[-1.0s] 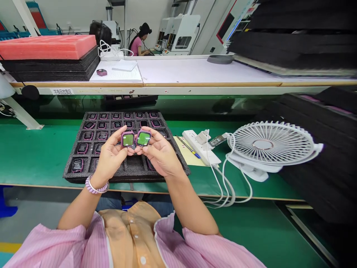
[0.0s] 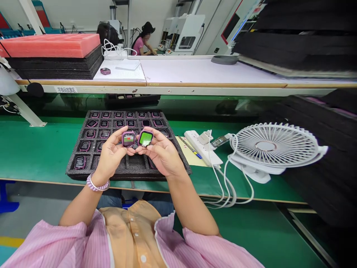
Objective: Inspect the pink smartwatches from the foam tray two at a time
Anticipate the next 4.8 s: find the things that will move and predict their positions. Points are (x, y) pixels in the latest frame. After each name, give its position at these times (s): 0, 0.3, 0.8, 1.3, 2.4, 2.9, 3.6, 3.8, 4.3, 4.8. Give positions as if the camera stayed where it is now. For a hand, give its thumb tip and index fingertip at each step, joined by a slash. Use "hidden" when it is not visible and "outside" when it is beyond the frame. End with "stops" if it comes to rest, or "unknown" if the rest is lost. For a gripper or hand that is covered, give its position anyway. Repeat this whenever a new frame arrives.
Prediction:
pink smartwatch: (129, 138) (128, 140) (126, 143) (120, 162) (115, 151) stops
pink smartwatch: (146, 138) (147, 141) (147, 142) (145, 147) (134, 151) stops
pink smartwatch: hidden hidden hidden hidden (153, 164) (158, 162) (45, 169) (59, 171) (66, 156) (116, 119)
pink smartwatch: hidden hidden hidden hidden (173, 161) (175, 163) (210, 173) (198, 165) (185, 151) (144, 124)
black foam compartment tray: (127, 144) (127, 144) (127, 144) (127, 144) (127, 144) (127, 144) (127, 144) (129, 144) (124, 136) (125, 137)
left hand: (129, 149)/(128, 127) (127, 139)/(127, 130) (134, 151)/(128, 131) (118, 168)/(121, 155) (118, 182)/(118, 179) (160, 163)/(150, 160) (46, 164)/(42, 168) (55, 165)/(53, 170) (59, 154)/(60, 156) (126, 120)/(123, 114)
right hand: (145, 148)/(144, 129) (146, 139)/(145, 132) (152, 136)/(144, 133) (149, 146)/(144, 136) (141, 165)/(136, 150) (172, 160)/(175, 159) (211, 167)/(207, 167) (198, 161)/(198, 161) (185, 147)/(186, 150) (146, 120)/(141, 118)

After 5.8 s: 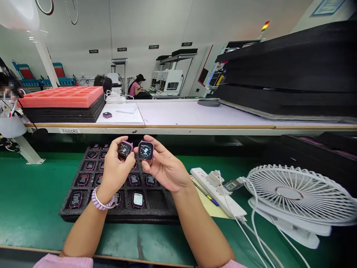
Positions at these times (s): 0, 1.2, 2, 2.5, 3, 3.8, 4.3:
pink smartwatch: (125, 150) (124, 149) (126, 149) (126, 149) (126, 149) (131, 148) (134, 150)

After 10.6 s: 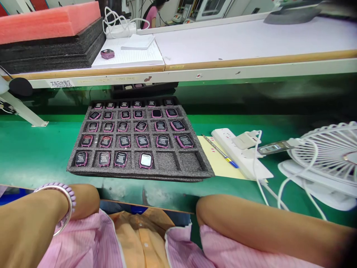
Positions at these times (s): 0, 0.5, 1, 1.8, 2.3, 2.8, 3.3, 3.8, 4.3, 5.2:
pink smartwatch: hidden hidden (124, 95) (144, 98) (143, 94) outside hidden hidden outside outside

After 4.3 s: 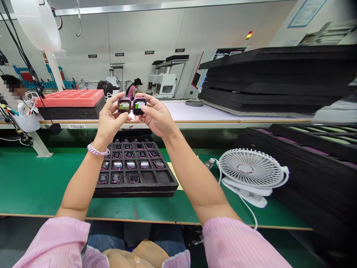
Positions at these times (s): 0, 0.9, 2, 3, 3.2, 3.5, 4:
pink smartwatch: (124, 106) (125, 110) hidden (130, 134) stops
pink smartwatch: (139, 106) (139, 111) hidden (142, 134) stops
right hand: (140, 108)/(136, 96) (137, 116)/(135, 102) unknown

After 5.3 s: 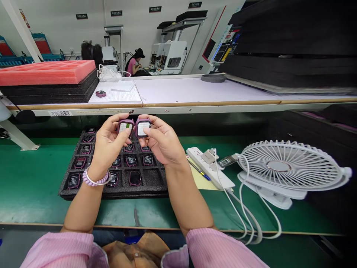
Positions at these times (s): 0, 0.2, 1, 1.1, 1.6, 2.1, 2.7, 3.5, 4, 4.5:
left hand: (132, 129)/(128, 115) (133, 126)/(128, 119) (134, 132)/(125, 112) (134, 133)/(126, 111) (131, 134)/(126, 111) (126, 129)/(121, 110) (124, 132)/(123, 111) (124, 132)/(124, 111) (126, 133)/(127, 112) (130, 134)/(123, 117)
right hand: (141, 128)/(139, 118) (143, 123)/(139, 120) (138, 134)/(139, 116) (137, 135)/(140, 116) (143, 125)/(139, 118) (137, 139)/(136, 116) (148, 121)/(138, 121) (136, 139)/(139, 120) (141, 127)/(141, 122) (134, 138)/(141, 120)

